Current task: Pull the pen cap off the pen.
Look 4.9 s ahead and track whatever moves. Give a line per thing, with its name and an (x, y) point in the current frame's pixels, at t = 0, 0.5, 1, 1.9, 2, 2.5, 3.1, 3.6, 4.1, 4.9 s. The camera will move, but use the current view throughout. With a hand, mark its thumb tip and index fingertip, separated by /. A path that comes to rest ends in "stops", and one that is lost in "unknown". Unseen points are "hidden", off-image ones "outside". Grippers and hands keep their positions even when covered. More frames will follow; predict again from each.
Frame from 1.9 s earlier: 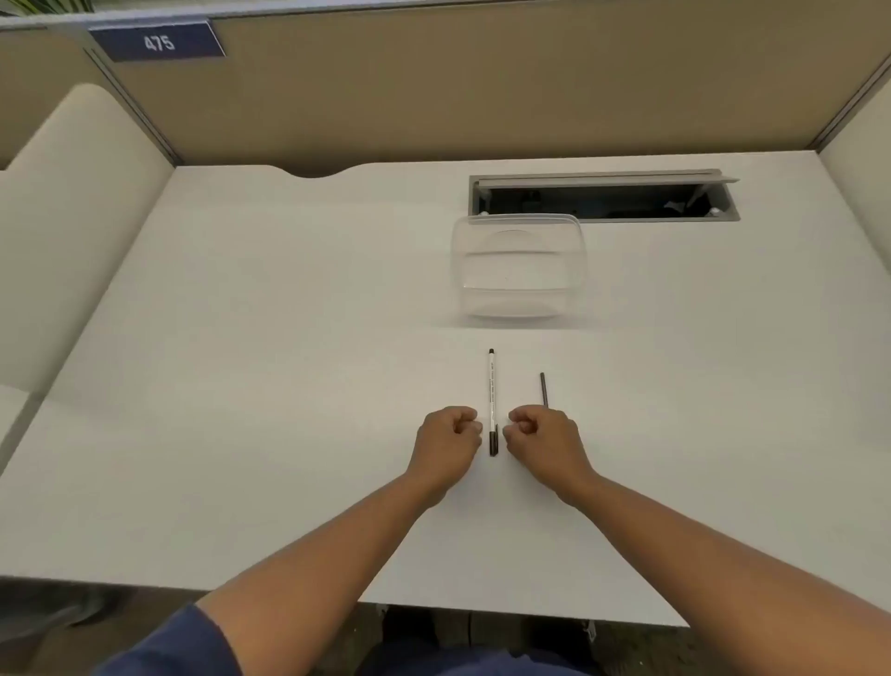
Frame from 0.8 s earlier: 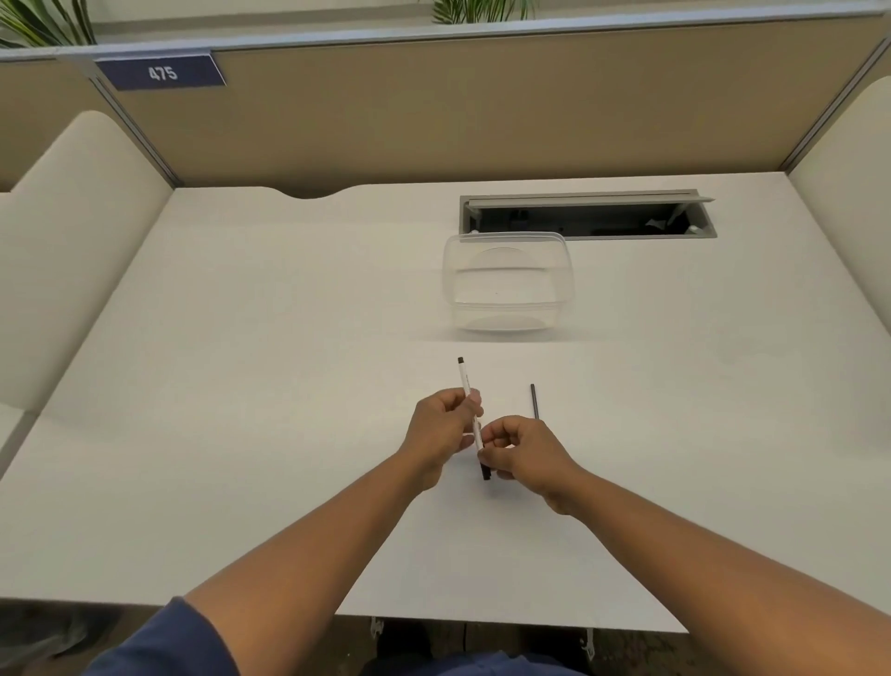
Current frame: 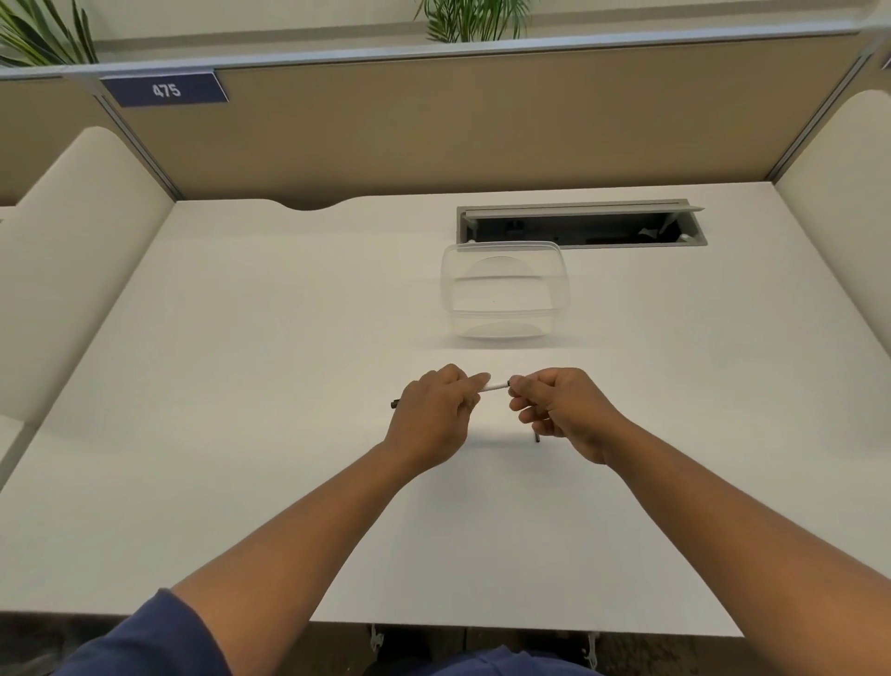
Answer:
white pen with black cap: (451, 394) (449, 391) (449, 385) (443, 380) (442, 379) (447, 375) (448, 382) (447, 376) stops
left hand: (469, 395)/(486, 375) (488, 393)/(490, 381) (490, 394)/(496, 385) (492, 383)/(486, 392) (490, 384)/(487, 390) (482, 386)/(489, 386) (492, 396)/(489, 403) (496, 385)/(491, 394) (498, 388)/(496, 400) (499, 391)/(493, 398)
right hand: (513, 377)/(511, 397) (512, 389)/(510, 400) (509, 393)/(508, 411) (511, 387)/(508, 402) (509, 388)/(508, 405) (508, 398)/(513, 422) (509, 404)/(520, 427) (513, 387)/(512, 411) stops

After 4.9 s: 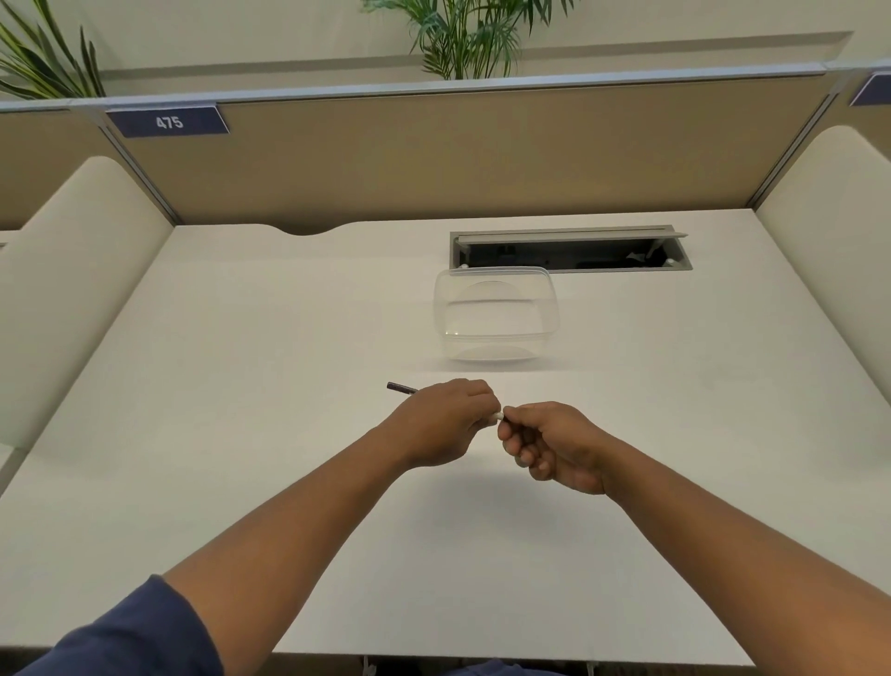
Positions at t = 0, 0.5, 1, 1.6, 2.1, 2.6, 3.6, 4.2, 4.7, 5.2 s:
white pen with black cap: (445, 401) (443, 400) (441, 405) (442, 407) (445, 413) (445, 413) (442, 415) (442, 412) (440, 418) (440, 427)
short black pen end cap: hidden hidden hidden hidden hidden hidden hidden (508, 415) (516, 424) (526, 421)
left hand: (489, 416)/(484, 422) (491, 415)/(489, 424) (495, 415)/(488, 430) (500, 416)/(490, 431) (501, 420)/(493, 438) (500, 421)/(491, 434) (501, 417)/(495, 432) (497, 414)/(485, 430) (494, 421)/(488, 434) (486, 422)/(477, 434)
right hand: (505, 413)/(505, 438) (504, 414)/(505, 443) (510, 415)/(519, 439) (508, 412)/(508, 445) (516, 424)/(513, 442) (506, 415)/(514, 443) (512, 418)/(511, 441) (516, 417)/(510, 422) (520, 429)/(515, 428) (538, 433)/(534, 429)

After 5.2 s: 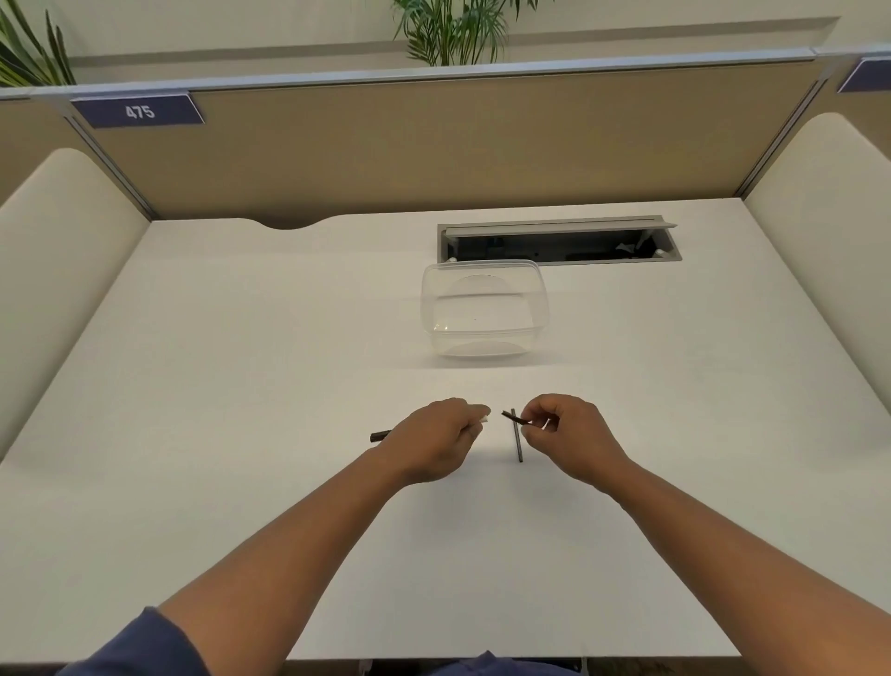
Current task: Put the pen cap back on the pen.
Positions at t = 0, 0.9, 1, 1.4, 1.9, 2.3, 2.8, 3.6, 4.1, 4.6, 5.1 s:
white pen with black cap: (429, 426) (451, 424) (451, 425) (450, 425) (453, 422) (469, 437) (490, 421) (512, 405) (522, 394) (515, 396) (510, 399)
short black pen end cap: (517, 418) (552, 428) (552, 427) (551, 427) (550, 426) hidden hidden hidden hidden hidden hidden
left hand: (476, 421)/(467, 432) (459, 416)/(454, 428) (460, 416)/(454, 428) (460, 415)/(454, 428) (469, 410)/(486, 408) (468, 396)/(477, 384) (464, 395)/(462, 393) (496, 438)/(486, 429) (454, 466)/(444, 399) (453, 446)/(439, 401) (446, 441)/(437, 402)
right hand: (529, 430)/(525, 426) (557, 444)/(558, 445) (557, 445)/(558, 446) (554, 443)/(560, 448) (555, 433)/(558, 433) (509, 451)/(506, 433) (503, 442)/(496, 418) (505, 409)/(507, 403) (517, 397)/(518, 389) (512, 401)/(509, 394) (509, 406)/(503, 398)

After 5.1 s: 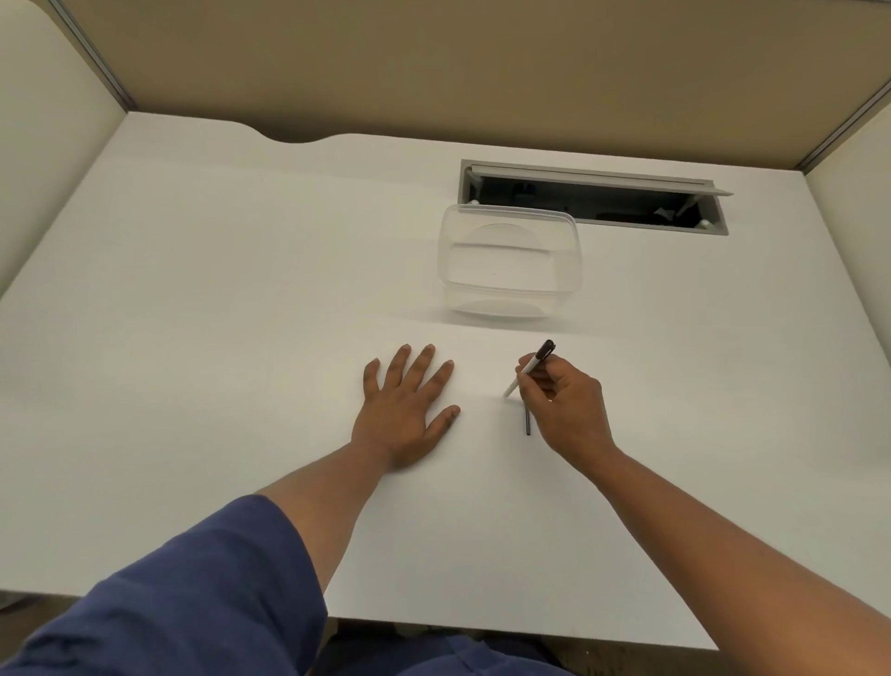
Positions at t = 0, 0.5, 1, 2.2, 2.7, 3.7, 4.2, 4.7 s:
white pen with black cap: (529, 369) (527, 377) (527, 384) (537, 382) (527, 380) (467, 363) (453, 376) (463, 380)
left hand: (451, 404)/(444, 361) (451, 404)/(444, 360) (450, 404)/(444, 360) (451, 404)/(444, 360) (494, 413)/(481, 375) (484, 391)/(484, 385) (483, 398)/(474, 388) (486, 398)/(460, 417)
right hand: (527, 376)/(521, 367) (525, 384)/(520, 381) (527, 387)/(522, 392) (533, 388)/(532, 385) (521, 385)/(525, 384) (508, 434)/(505, 408) (498, 427)/(501, 415) (510, 409)/(508, 417)

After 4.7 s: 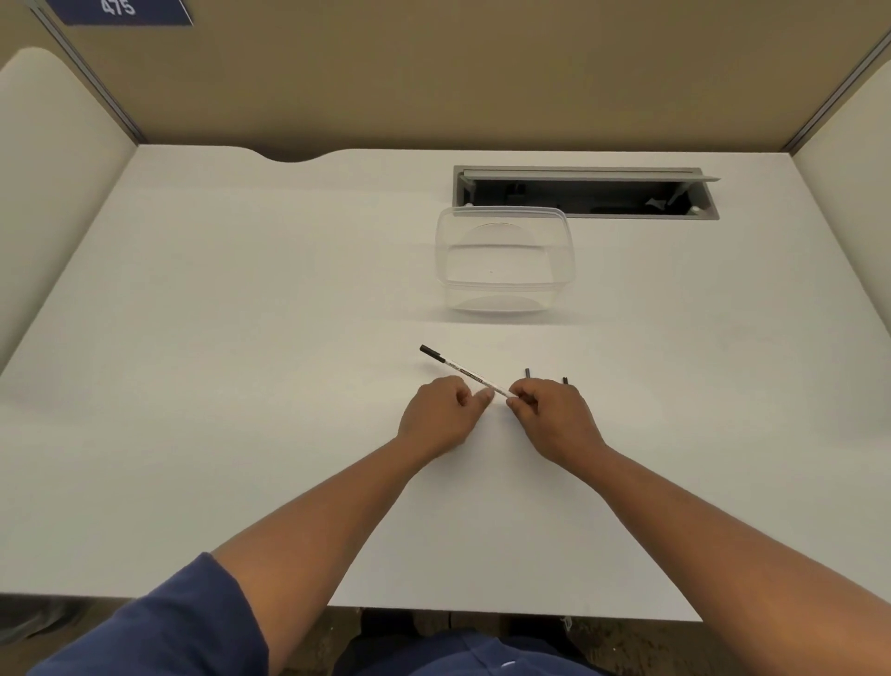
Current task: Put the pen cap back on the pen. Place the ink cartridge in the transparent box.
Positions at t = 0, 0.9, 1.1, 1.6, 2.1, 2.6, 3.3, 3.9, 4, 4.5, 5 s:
white pen with black cap: (466, 374) (437, 390) (431, 389) (429, 375) (435, 362) (439, 355) (438, 354) (439, 354) (438, 354) (442, 373) (455, 385)
thin dark ink cartridge: (508, 403) (512, 397) (520, 389) (512, 313) (497, 260) (494, 276) stops
left hand: (489, 389)/(466, 409) (453, 392)/(462, 396) (447, 391)/(457, 395) (441, 378)/(452, 386) (444, 368)/(459, 364) (445, 368)/(463, 354) (447, 368)/(464, 354) (447, 365)/(463, 355) (448, 362)/(462, 356) (464, 372)/(470, 376) (471, 380)/(473, 391)
right hand: (513, 399)/(512, 406) (535, 398)/(536, 414) (542, 389)/(538, 403) (532, 318)/(525, 318) (520, 259)/(511, 266) (519, 275)/(508, 280) (518, 275)/(506, 277) (512, 260)/(505, 258) (512, 253)/(507, 253) (531, 335)/(523, 334) (530, 403)/(546, 414)

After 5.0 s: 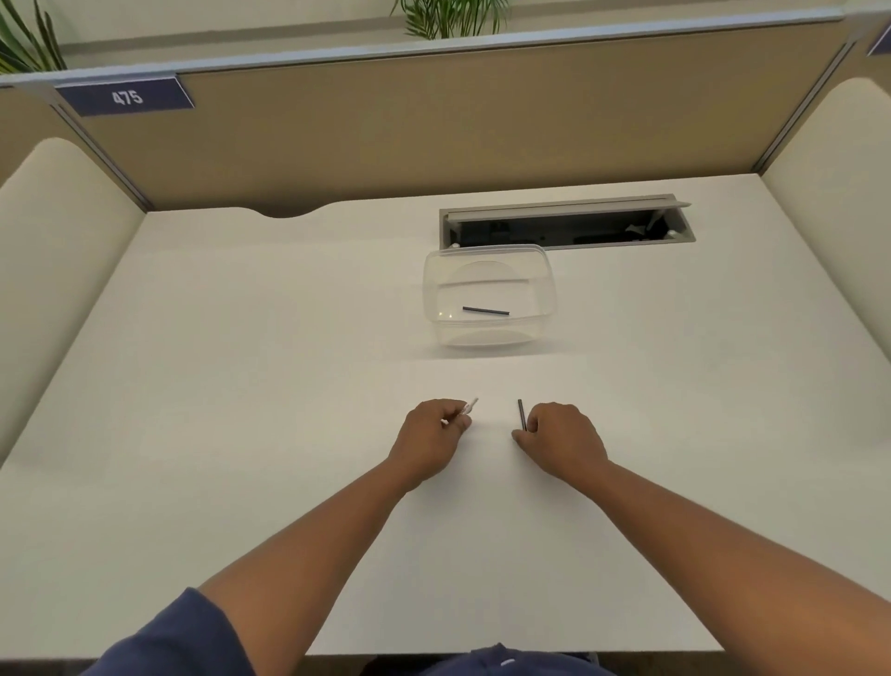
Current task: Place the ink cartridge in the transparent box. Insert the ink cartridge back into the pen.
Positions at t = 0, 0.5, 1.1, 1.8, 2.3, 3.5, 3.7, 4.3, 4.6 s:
white pen with black cap: (448, 421) (451, 423) (451, 441) (459, 428) (457, 431) (458, 420) stops
short black pen end cap: (558, 417) (558, 417) (558, 417) (558, 417) (558, 417) (558, 417) (559, 421) (541, 408) (509, 386)
thin dark ink cartridge: (523, 422) (518, 423) (515, 434) (517, 367) (509, 373) hidden hidden hidden hidden
left hand: (464, 415)/(467, 426) (463, 417)/(464, 412) (466, 416)/(470, 412) (474, 412)/(482, 410) (478, 414)/(484, 412) (471, 409)/(477, 403) (472, 408)/(478, 403) stops
right hand: (523, 434)/(540, 444) (535, 439)/(538, 444) (529, 444)/(533, 452) (511, 378)/(512, 370) (501, 389)/(502, 382) (559, 423)/(571, 410) (555, 433)/(570, 432) (548, 422)/(553, 421) (522, 397)/(525, 392)

